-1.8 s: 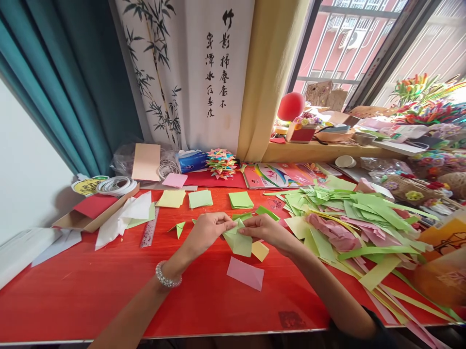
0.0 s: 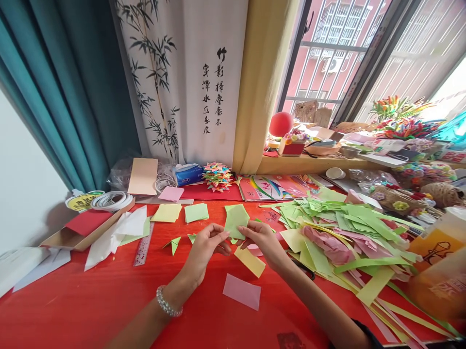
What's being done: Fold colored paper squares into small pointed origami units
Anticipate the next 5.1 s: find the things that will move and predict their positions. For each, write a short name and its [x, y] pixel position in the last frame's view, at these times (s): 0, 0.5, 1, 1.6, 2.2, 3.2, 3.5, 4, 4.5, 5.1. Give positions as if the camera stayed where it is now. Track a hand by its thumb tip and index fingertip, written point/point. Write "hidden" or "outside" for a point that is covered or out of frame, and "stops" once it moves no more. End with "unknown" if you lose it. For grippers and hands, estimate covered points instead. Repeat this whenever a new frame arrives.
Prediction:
pale green origami paper: [237, 222] [235, 229] [236, 234] [235, 232] [236, 239] [234, 242] [235, 245] [236, 253] [231, 228] [235, 231]
left hand: [230, 230]/[227, 235] [237, 239]/[232, 243] [234, 237]/[230, 242] [233, 236]/[231, 236] [229, 229]/[232, 223] [228, 230]/[232, 232] [231, 233]/[233, 240] [235, 236]/[235, 240] [225, 227]/[222, 228] [229, 227]/[231, 225]
right hand: [239, 227]/[234, 233] [237, 232]/[233, 236] [234, 234]/[233, 239] [237, 231]/[238, 238] [241, 228]/[237, 225] [238, 231]/[234, 236] [236, 235]/[242, 246] [234, 239]/[244, 252] [235, 234]/[227, 235] [238, 232]/[235, 237]

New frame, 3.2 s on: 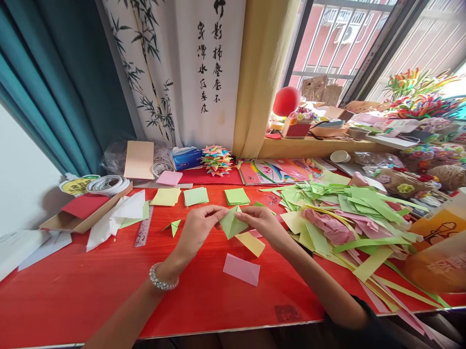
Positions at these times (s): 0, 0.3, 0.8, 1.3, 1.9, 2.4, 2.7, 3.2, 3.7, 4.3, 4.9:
pale green origami paper: [233, 223] [234, 226] [235, 233] [230, 209] [234, 213] [234, 217] [235, 217] [234, 218] [229, 220] [224, 232] [230, 226]
left hand: [227, 211]/[231, 214] [230, 214]/[232, 221] [234, 217]/[234, 221] [223, 208]/[220, 210] [228, 209]/[230, 207] [229, 214]/[232, 208] [224, 213]/[232, 210] [227, 212]/[231, 215] [226, 211]/[226, 201] [227, 214]/[231, 223] [229, 213]/[232, 216]
right hand: [237, 213]/[233, 218] [235, 216]/[241, 227] [233, 220]/[243, 233] [235, 215]/[226, 216] [237, 213]/[234, 218] [239, 212]/[235, 210] [244, 211]/[237, 210] [242, 213]/[237, 217] [234, 218]/[233, 223] [224, 243]/[235, 247] [231, 215]/[234, 233]

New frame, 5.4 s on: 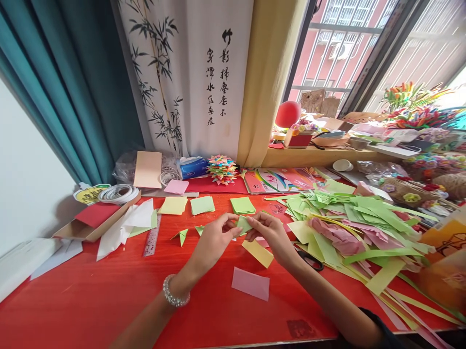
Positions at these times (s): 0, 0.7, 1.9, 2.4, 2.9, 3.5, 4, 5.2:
left hand: [242, 224]/[242, 219] [239, 221]/[240, 221] [236, 221]/[243, 213] [238, 220]/[241, 219] [240, 222]/[237, 224] [239, 221]/[240, 223] [240, 225]/[240, 229] [244, 233]/[237, 237]
right hand: [249, 218]/[250, 227] [247, 221]/[246, 228] [253, 218]/[246, 206] [251, 219]/[247, 220] [247, 222]/[244, 219] [244, 222]/[241, 229] [244, 223]/[242, 229] [241, 231]/[242, 229]

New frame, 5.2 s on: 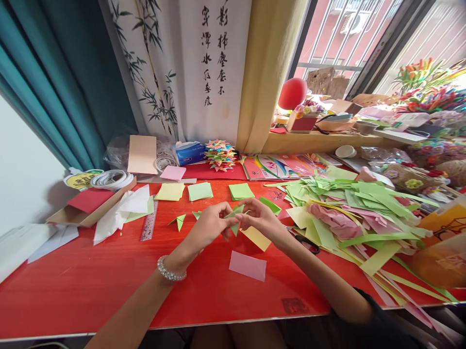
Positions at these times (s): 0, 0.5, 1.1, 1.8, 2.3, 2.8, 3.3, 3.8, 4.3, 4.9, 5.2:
left hand: [242, 218]/[234, 222] [238, 211]/[234, 218] [240, 217]/[252, 204] [238, 208]/[241, 195] [238, 207]/[243, 206] [239, 209]/[241, 211] [238, 210]/[239, 212] [235, 204]/[239, 203] [235, 205]/[238, 208] [237, 210]/[241, 210] [238, 211]/[242, 206]
right hand: [238, 216]/[239, 215] [236, 220]/[243, 230] [238, 218]/[236, 228] [238, 218]/[234, 213] [239, 214]/[235, 221] [239, 214]/[238, 223] [238, 218]/[239, 230] [244, 209]/[244, 223] [239, 214]/[237, 215] stops

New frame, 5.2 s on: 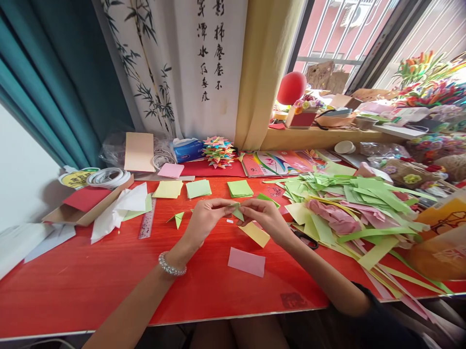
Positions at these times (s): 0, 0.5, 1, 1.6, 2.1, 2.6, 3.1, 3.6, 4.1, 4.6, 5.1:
left hand: [236, 207]/[240, 202] [228, 210]/[241, 204] [232, 201]/[233, 208] [228, 195]/[228, 202] [235, 203]/[237, 201] [240, 212]/[242, 208] [238, 213]/[240, 215] [241, 215]/[241, 214] [235, 205]/[232, 202] [227, 194]/[228, 206] [227, 195]/[228, 209]

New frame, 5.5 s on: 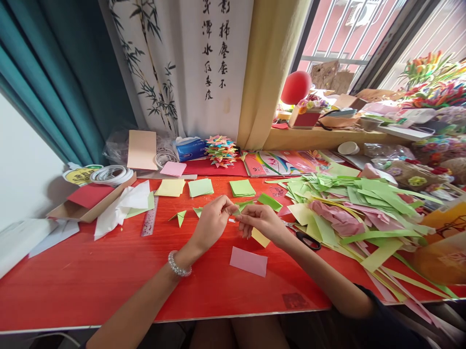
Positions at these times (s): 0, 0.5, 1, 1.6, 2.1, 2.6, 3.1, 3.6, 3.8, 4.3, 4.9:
pale green origami paper: [237, 210] [235, 211] [178, 207] stops
bright green paper square: [245, 206] [245, 206] [245, 206] [250, 199] [242, 212] [245, 217] [252, 222] [257, 220] [257, 217] [244, 223] [244, 223]
left hand: [236, 204]/[235, 214] [233, 203]/[232, 213] [182, 192]/[186, 190] [245, 197]/[245, 201] [236, 200]/[237, 196] [232, 210]/[243, 201] [233, 218]/[245, 209] [247, 210]/[248, 214] [249, 209]/[252, 214] [243, 218]/[244, 223] [238, 213]/[237, 225]
right hand: [238, 215]/[242, 225] [237, 216]/[240, 225] [247, 200]/[242, 207] [260, 192]/[258, 189] [246, 204]/[246, 211] [249, 200]/[240, 206] [248, 203]/[243, 211] [248, 202]/[244, 207] [248, 200]/[246, 206] [243, 207]/[242, 214] [242, 208]/[240, 213]

